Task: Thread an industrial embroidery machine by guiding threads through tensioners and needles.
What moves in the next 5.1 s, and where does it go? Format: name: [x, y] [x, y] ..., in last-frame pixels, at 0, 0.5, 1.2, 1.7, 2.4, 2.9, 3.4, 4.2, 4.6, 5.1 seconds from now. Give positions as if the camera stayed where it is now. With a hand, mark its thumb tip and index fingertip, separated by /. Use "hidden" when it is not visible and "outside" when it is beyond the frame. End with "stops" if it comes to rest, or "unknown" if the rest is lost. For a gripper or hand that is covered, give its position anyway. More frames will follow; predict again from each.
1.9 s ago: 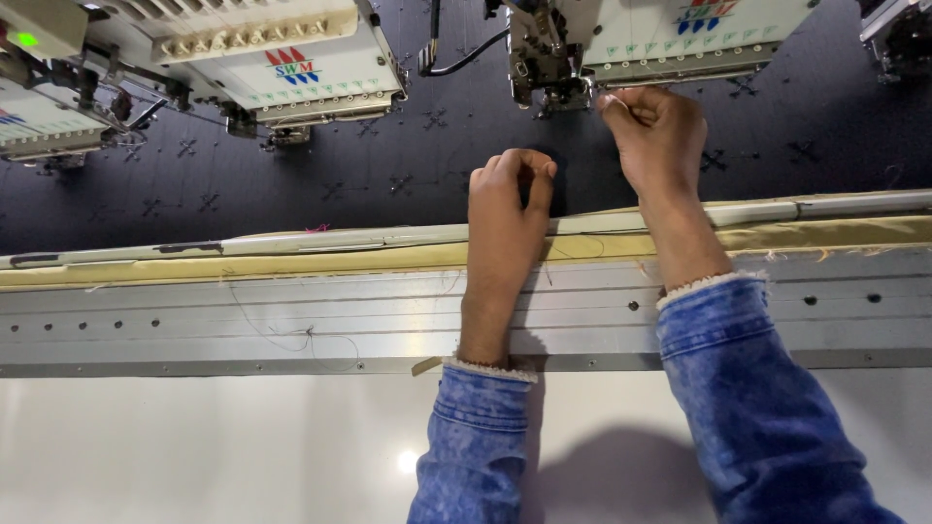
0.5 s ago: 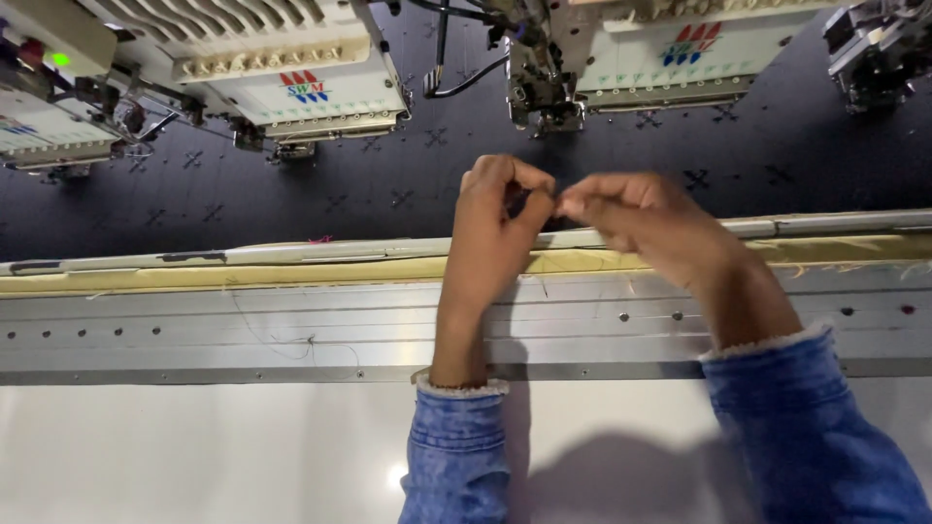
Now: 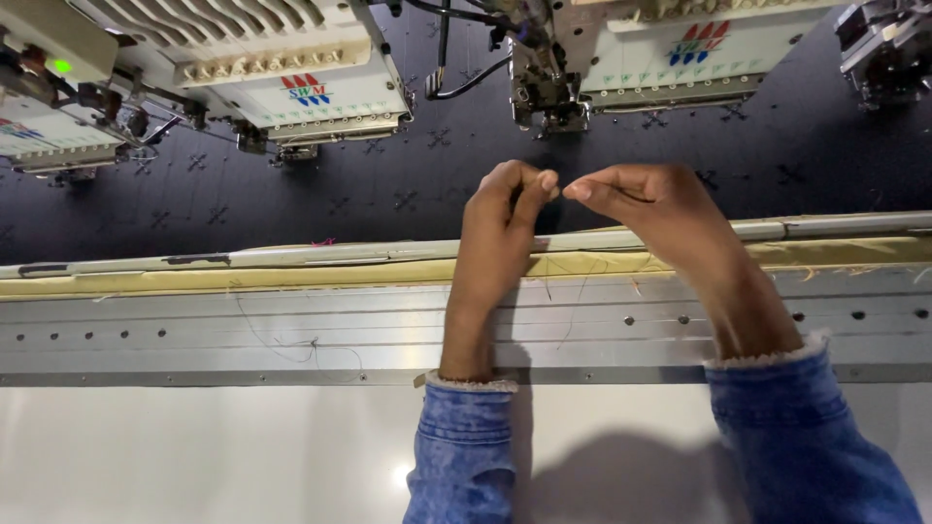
thin black thread: [561, 189] [577, 153] [597, 135] [592, 138] [592, 137] [590, 140] [592, 137] [587, 136] [583, 137] [589, 177]
left hand: [548, 172]/[551, 196] [520, 166]/[523, 173] [528, 174]/[529, 186] [528, 178]/[531, 188] [529, 181]/[532, 190] [552, 176]/[558, 142] [575, 156]/[581, 115] [570, 163]/[580, 114] [568, 139]/[573, 130] [578, 165]/[589, 168]
right hand: [571, 187]/[569, 181] [588, 148]/[584, 146] [600, 135]/[604, 126] [598, 140]/[602, 129] [598, 140]/[601, 129] [599, 138]/[602, 128] [596, 138]/[601, 126] [595, 138]/[600, 129] [591, 141]/[596, 135] [604, 179]/[597, 186]

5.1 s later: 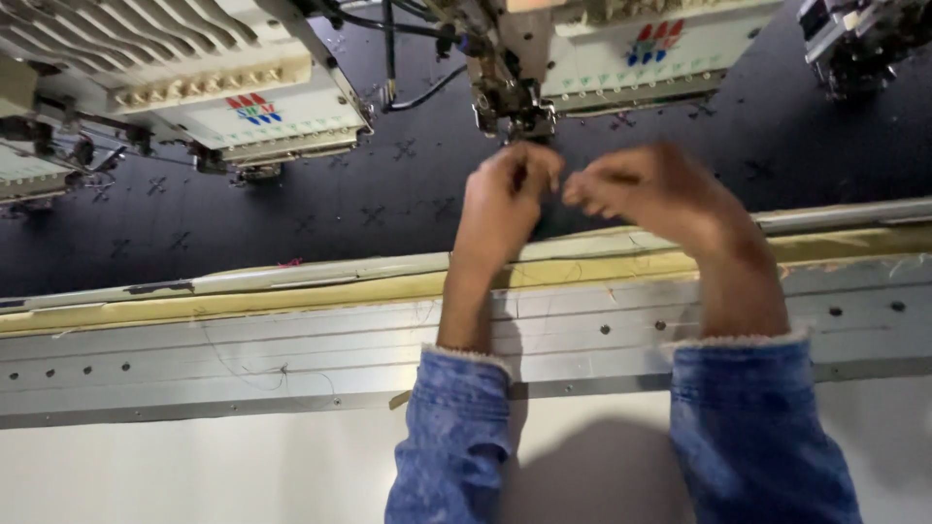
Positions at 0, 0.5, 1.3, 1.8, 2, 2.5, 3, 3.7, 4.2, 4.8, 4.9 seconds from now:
thin black thread: [562, 180] [550, 156] [556, 208] [545, 211] [544, 198] [539, 166] [540, 169] [543, 223] [573, 193] [534, 181] [538, 174]
left hand: [551, 169]/[563, 172] [519, 162]/[530, 166] [538, 186]/[554, 187] [553, 216]/[559, 230] [532, 194]/[545, 196] [526, 161]/[533, 189] [495, 141]/[496, 157] [567, 169]/[579, 162] [559, 185]/[543, 220] [535, 171]/[540, 171] [532, 166]/[535, 174]
right hand: [577, 183]/[571, 189] [576, 137]/[567, 139] [590, 232]/[581, 236] [543, 253]/[526, 168] [535, 221]/[526, 213] [555, 167]/[547, 167] [552, 167]/[549, 161] [525, 279]/[538, 281] [583, 157]/[547, 151] [551, 182]/[541, 187] [557, 168]/[551, 173]

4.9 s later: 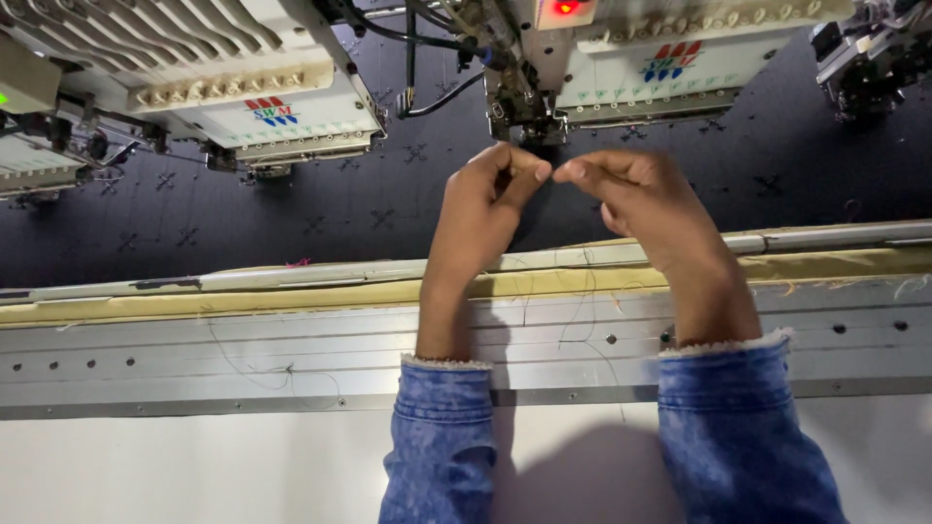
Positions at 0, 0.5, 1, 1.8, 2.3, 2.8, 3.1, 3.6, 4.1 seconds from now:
thin black thread: [552, 175] [556, 166] [561, 167] [560, 168] [549, 176] [563, 144] [569, 143] [569, 145] [551, 231]
left hand: [547, 167]/[549, 174] [540, 158]/[541, 197] [556, 152]/[561, 213] [553, 152]/[561, 204] [536, 153]/[544, 195] [503, 140]/[518, 179] [510, 142]/[523, 182] [514, 147]/[528, 172] [572, 163]/[581, 162]
right hand: [571, 169]/[563, 174] [576, 170]/[574, 163] [575, 172]/[575, 163] [580, 171]/[578, 165] [560, 173]/[558, 163] [581, 138]/[579, 135] [579, 146]/[581, 142] [581, 148]/[581, 143] [546, 295]/[531, 296]

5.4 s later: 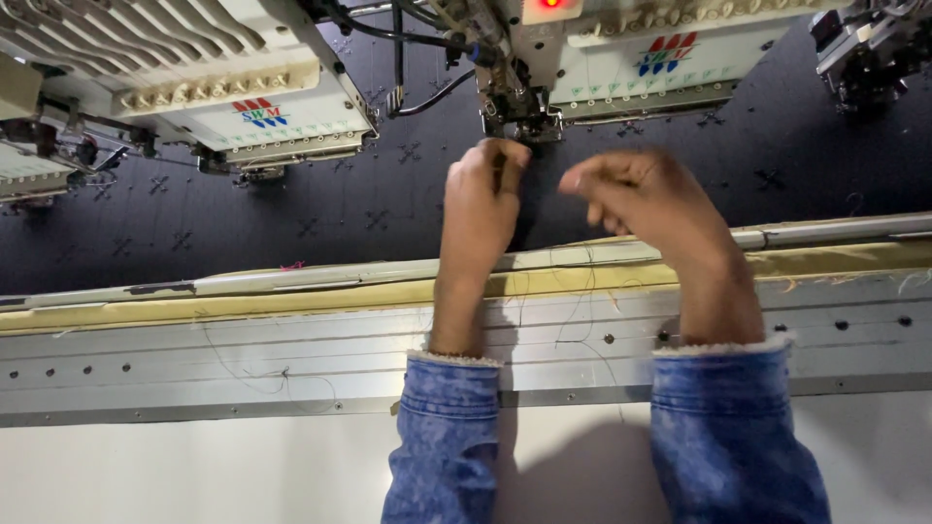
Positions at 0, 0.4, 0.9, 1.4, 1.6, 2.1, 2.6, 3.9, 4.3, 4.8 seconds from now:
thin black thread: [548, 172] [537, 200] [552, 185] [552, 166] [548, 168] [554, 166] [543, 173] [562, 144] stops
left hand: [524, 151]/[524, 160] [520, 196]/[549, 189] [545, 180]/[554, 183] [541, 155]/[545, 193] [525, 151]/[528, 182] [550, 153]/[553, 202] [510, 144]/[519, 178] [521, 153]/[527, 188] [523, 154]/[521, 186] [525, 160]/[525, 175]
right hand: [574, 185]/[567, 186] [554, 303]/[522, 241] [557, 198]/[551, 195] [569, 172]/[565, 164] [570, 171]/[567, 163] [564, 175]/[560, 162] [565, 175]/[564, 169] [573, 146]/[572, 145] stops

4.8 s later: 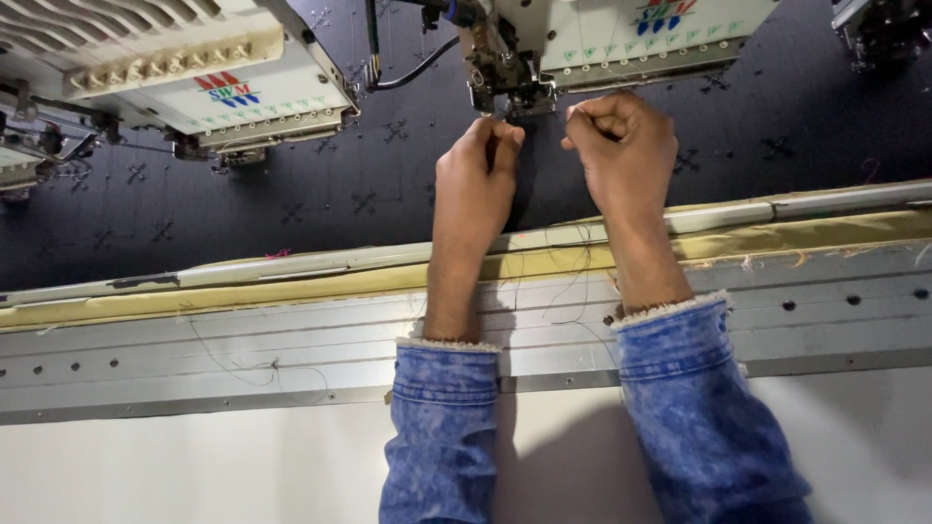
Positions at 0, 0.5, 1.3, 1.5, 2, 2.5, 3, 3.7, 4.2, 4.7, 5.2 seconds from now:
thin black thread: [561, 111] [562, 110] [565, 103] [561, 107] [561, 107] [564, 105] [562, 100] [568, 111] [520, 105] [548, 161] [519, 163]
left hand: [515, 131]/[515, 148] [515, 136]/[517, 150] [529, 145]/[540, 94] [529, 148]/[540, 85] [533, 146]/[544, 85] [534, 146]/[543, 88] [544, 113]/[550, 91] [554, 123]/[549, 115] [477, 135]/[478, 128] [529, 164]/[540, 167] [511, 163]/[526, 185]
right hand: [569, 111]/[569, 116] [572, 113]/[570, 116] [574, 104]/[570, 105] [572, 108]/[567, 109] [572, 109]/[567, 108] [574, 108]/[567, 105] [578, 104]/[568, 109] [605, 104]/[578, 98] [595, 135]/[570, 104] [584, 145]/[562, 108] [572, 135]/[546, 115]

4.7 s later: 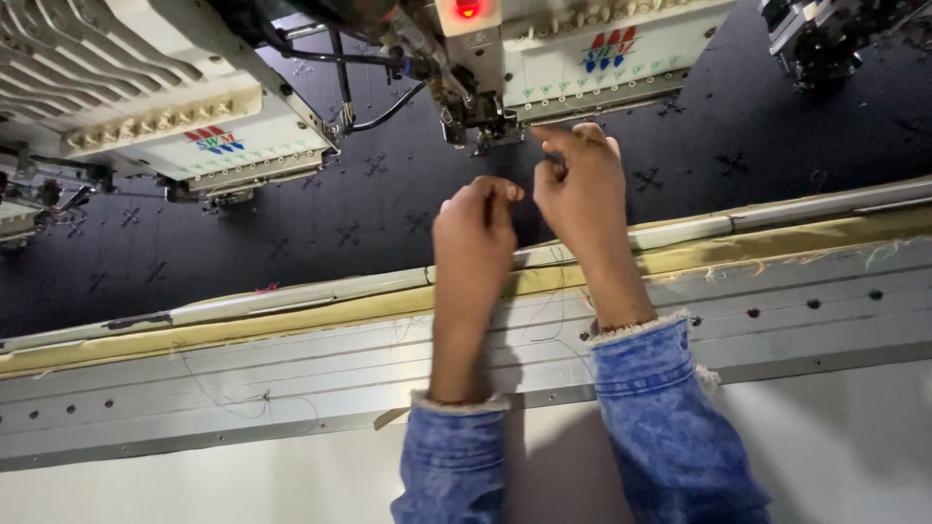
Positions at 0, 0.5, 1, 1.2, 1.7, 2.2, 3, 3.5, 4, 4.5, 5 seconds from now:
thin black thread: [518, 186] [487, 191] [531, 213] [537, 224] [558, 220] [585, 304] hidden hidden hidden hidden hidden
left hand: [501, 190]/[512, 192] [479, 192]/[495, 211] [538, 224]/[549, 236] [539, 239]/[548, 251] [541, 213]/[562, 239] [575, 329]/[585, 325] [573, 384]/[585, 375] [582, 362]/[584, 354] [527, 336]/[535, 330] [501, 493]/[496, 428] outside
right hand: [554, 169]/[531, 136] [541, 161]/[516, 144] [547, 165]/[534, 137] [549, 174]/[543, 145] [580, 216]/[571, 227] [558, 190]/[542, 184] [566, 112]/[551, 121] [553, 116]/[541, 117] [554, 236]/[546, 215] [526, 521]/outside outside

